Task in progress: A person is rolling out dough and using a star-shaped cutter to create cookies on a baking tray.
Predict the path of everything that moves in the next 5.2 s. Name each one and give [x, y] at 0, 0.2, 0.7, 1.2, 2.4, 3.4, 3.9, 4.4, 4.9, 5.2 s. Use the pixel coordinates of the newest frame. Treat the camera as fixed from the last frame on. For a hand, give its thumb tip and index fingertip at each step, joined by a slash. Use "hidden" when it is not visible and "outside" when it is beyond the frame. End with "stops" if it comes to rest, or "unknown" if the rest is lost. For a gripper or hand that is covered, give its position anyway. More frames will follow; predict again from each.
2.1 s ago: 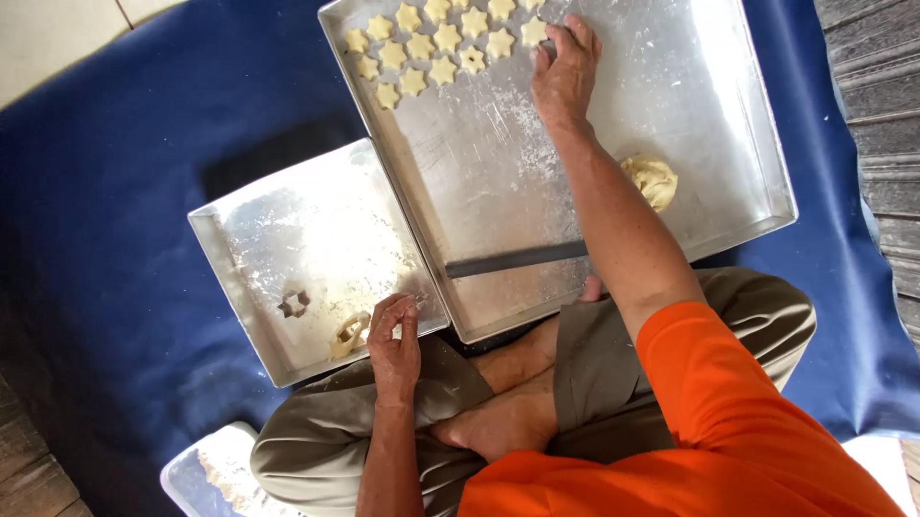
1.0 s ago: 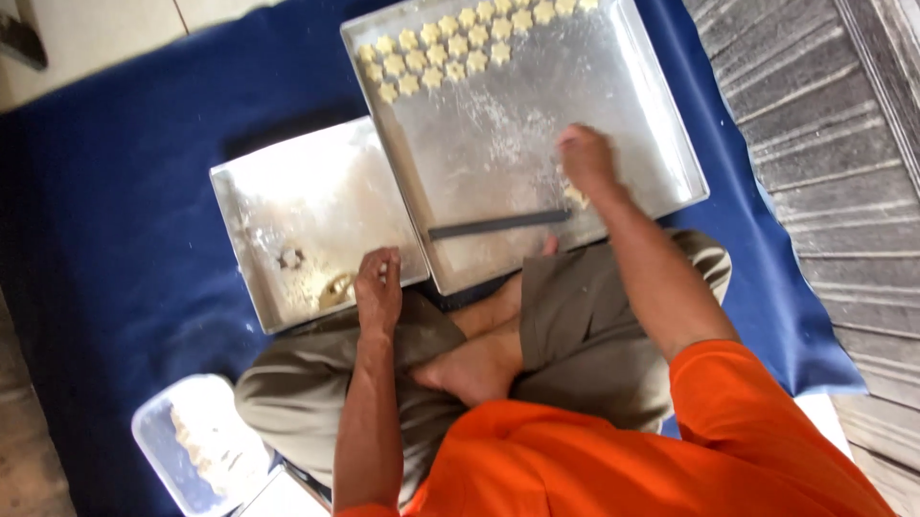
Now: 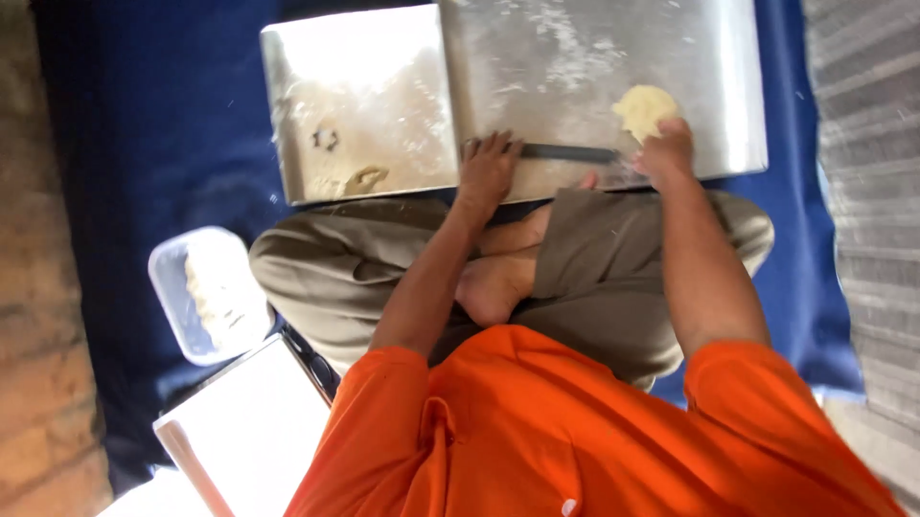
dark gray rolling pin: [553, 152] [553, 152] [553, 152] [553, 152] [553, 152] [553, 152] [553, 152] [553, 152] [553, 152] [503, 117]
large lump of dough: [645, 112] [644, 119] [633, 122] [626, 123] [607, 100] stops
small piece of dough: [365, 180] [365, 180] [365, 173] [521, 180] hidden [500, 176] [469, 173] [476, 141] [462, 158] [442, 163]
left hand: [512, 157]/[520, 141] [403, 163]/[402, 127] [370, 174]/[367, 171] [512, 216]/[511, 195] [601, 145]/[631, 112] [509, 125]/[512, 136] [421, 146]/[430, 153] [468, 147]/[460, 136] [443, 160]/[447, 155] [438, 169]/[434, 150]
right hand: [651, 135]/[662, 124] [640, 133]/[656, 135] [651, 141]/[651, 130] [641, 141]/[634, 136] [629, 118]/[628, 119] [526, 104]/[532, 120] [479, 175]/[480, 167] [491, 137]/[470, 126] [468, 135]/[466, 139] [517, 127]/[509, 111]

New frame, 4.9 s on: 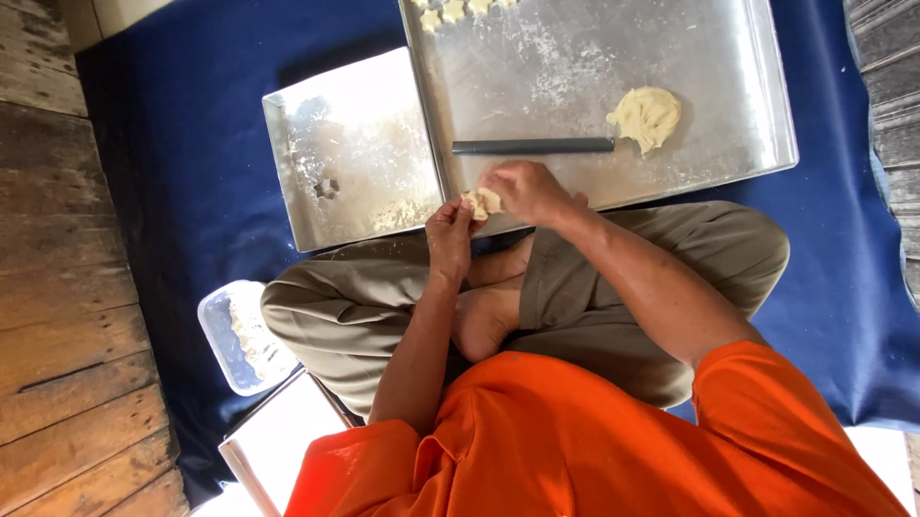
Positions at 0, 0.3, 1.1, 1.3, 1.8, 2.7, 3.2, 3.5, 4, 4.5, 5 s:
dark gray rolling pin: [533, 146] [525, 153] [545, 179] [585, 195] [596, 194] [637, 185] stops
small piece of dough: [482, 203] [463, 208] [448, 210] [453, 210] [452, 211] [487, 207] [493, 203] [511, 198] [515, 188] [510, 188] [511, 174]
left hand: [466, 203]/[470, 197] [460, 213]/[456, 194] [445, 216]/[441, 194] [444, 209]/[441, 192] [455, 211]/[444, 195] [499, 222]/[481, 192] [485, 200]/[491, 204] [507, 198]/[503, 193] [506, 191]/[502, 184] [503, 189]/[505, 185] [509, 185]/[501, 164]
right hand: [485, 181]/[484, 184] [541, 161]/[533, 144] [572, 207]/[554, 172] [609, 185]/[595, 184] [624, 191]/[617, 173] [495, 205]/[496, 195] [500, 205]/[504, 196] [514, 192]/[514, 188] [513, 205]/[508, 170] [515, 169]/[515, 175] [513, 179]/[517, 155]

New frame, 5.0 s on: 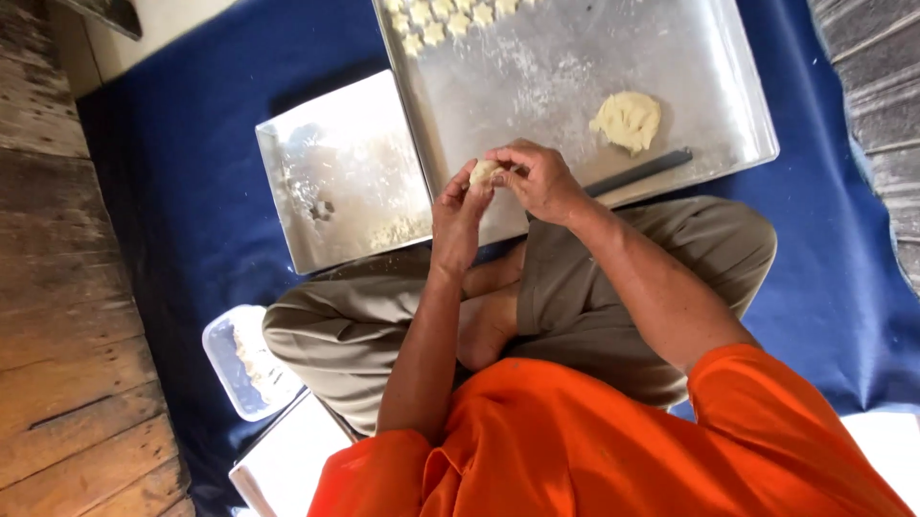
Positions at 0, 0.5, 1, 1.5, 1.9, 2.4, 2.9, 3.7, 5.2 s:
left hand: [484, 185]/[477, 164] [465, 170]/[463, 160] [462, 167]/[475, 161] [469, 171]/[473, 162] [463, 173]/[466, 176] [483, 184]/[484, 174] [465, 182]/[473, 180] [470, 181]/[472, 167] [473, 187]/[472, 166]
right hand: [487, 179]/[490, 155] [492, 160]/[488, 167] [486, 166]/[495, 149] [483, 180]/[484, 163] [485, 174]/[480, 161] [490, 154]/[493, 162] [481, 181]/[493, 194] [475, 185]/[475, 156] [484, 183]/[485, 173]

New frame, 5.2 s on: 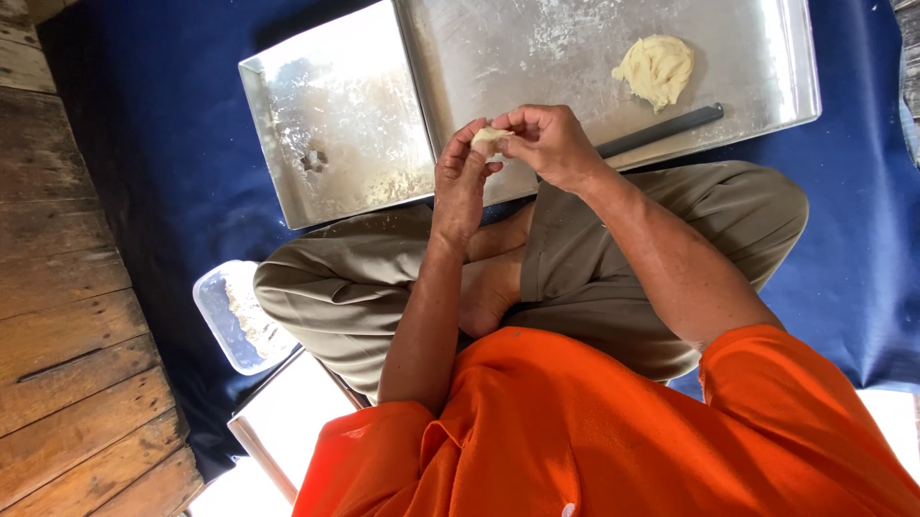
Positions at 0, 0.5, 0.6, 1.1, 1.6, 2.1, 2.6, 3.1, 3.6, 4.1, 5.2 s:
small piece of dough: [490, 141] [430, 178] [411, 179] [430, 169] [487, 143] [493, 147] [499, 147] [495, 144] [489, 135] [490, 134] [488, 143]
left hand: [483, 145]/[483, 120] [419, 167]/[418, 160] [405, 176]/[403, 164] [417, 165]/[412, 148] [476, 135]/[475, 129] [470, 140]/[481, 142] [488, 147]/[504, 150] [476, 143]/[483, 133] [472, 141]/[476, 129] [475, 139]/[482, 133] [469, 155]/[471, 127]
right hand: [496, 141]/[497, 129] [640, 76]/[639, 54] [687, 20]/[680, 51] [713, 62]/[701, 49] [503, 141]/[502, 133] [493, 156]/[498, 132] [499, 136]/[502, 131] [502, 134]/[511, 115] [498, 138]/[498, 119] [493, 141]/[496, 123] [498, 140]/[512, 137]

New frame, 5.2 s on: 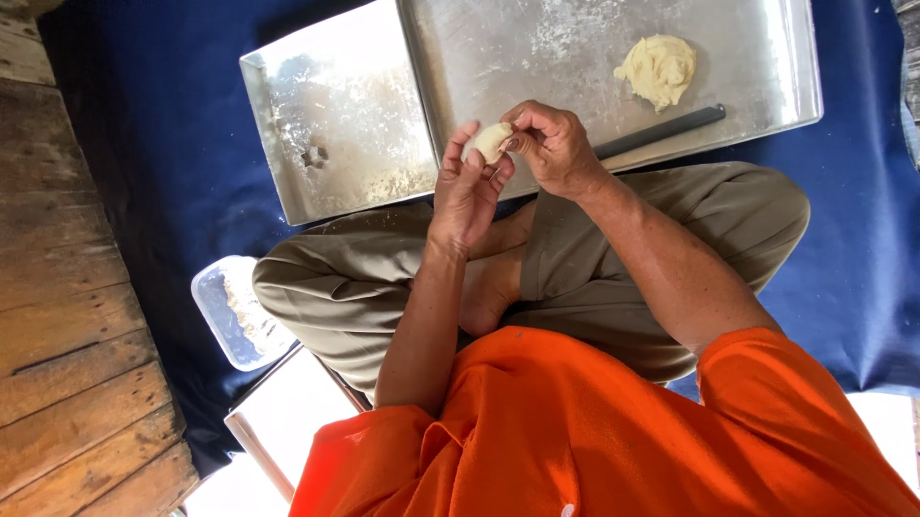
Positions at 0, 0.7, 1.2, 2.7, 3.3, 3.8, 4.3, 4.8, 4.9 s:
small piece of dough: [492, 141] [488, 134] [491, 146] [490, 159] [497, 150] [485, 147] stops
left hand: [472, 152]/[475, 125] [474, 144]/[471, 131] [470, 138]/[481, 127] [474, 146]/[498, 148] [475, 149]/[487, 140] [465, 146]/[471, 136] [464, 146]/[477, 140] [477, 149]/[487, 140] [476, 145]/[488, 138]
right hand: [501, 139]/[515, 136] [502, 125]/[503, 122] [496, 128]/[496, 132] [498, 153]/[505, 147] [497, 135]/[501, 142] [490, 161]/[480, 128] [489, 167]/[493, 147] [495, 152]/[498, 142] [494, 161]/[498, 146]

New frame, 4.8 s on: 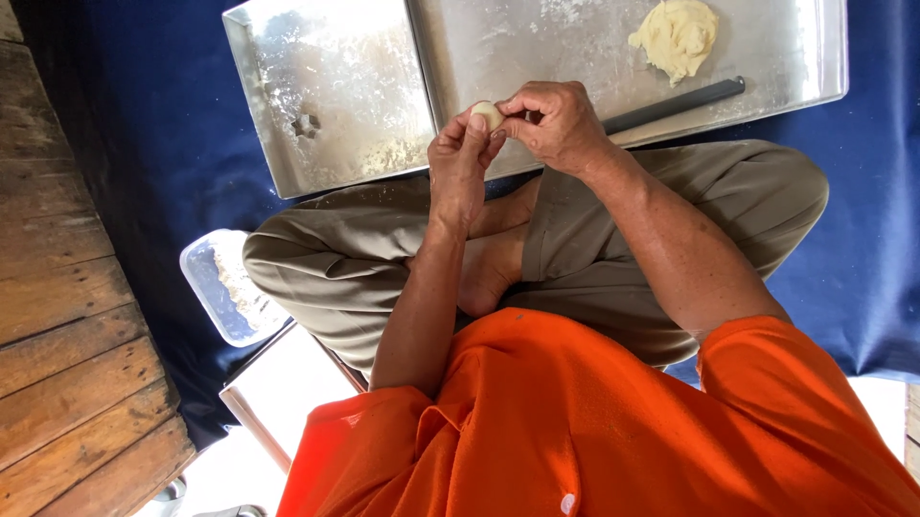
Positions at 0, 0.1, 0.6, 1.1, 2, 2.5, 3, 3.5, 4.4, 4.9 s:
dark gray rolling pin: [657, 111] [657, 111] [657, 111] [640, 116] [593, 87] [562, 93] [551, 92] [548, 84] [547, 56] [544, 60]
small piece of dough: [486, 115] [488, 116] [500, 104] [502, 87] [507, 89] [513, 87] stops
left hand: [478, 122]/[488, 112] [477, 118]/[490, 110] [504, 102]/[506, 97] [502, 94]/[495, 64] [508, 110]/[512, 87] [492, 135]/[497, 119] [507, 136]/[495, 99] [526, 97]/[498, 65] [537, 109]/[499, 40] [537, 110]/[509, 50]
right hand: [497, 125]/[501, 114] [495, 136]/[501, 119] [514, 122]/[527, 94] [656, 123]/[626, 103] [600, 102]/[597, 81] [561, 103]/[550, 85] [557, 104]/[543, 87] [546, 90]/[538, 54] [533, 23]/[531, 1] [526, 26]/outside

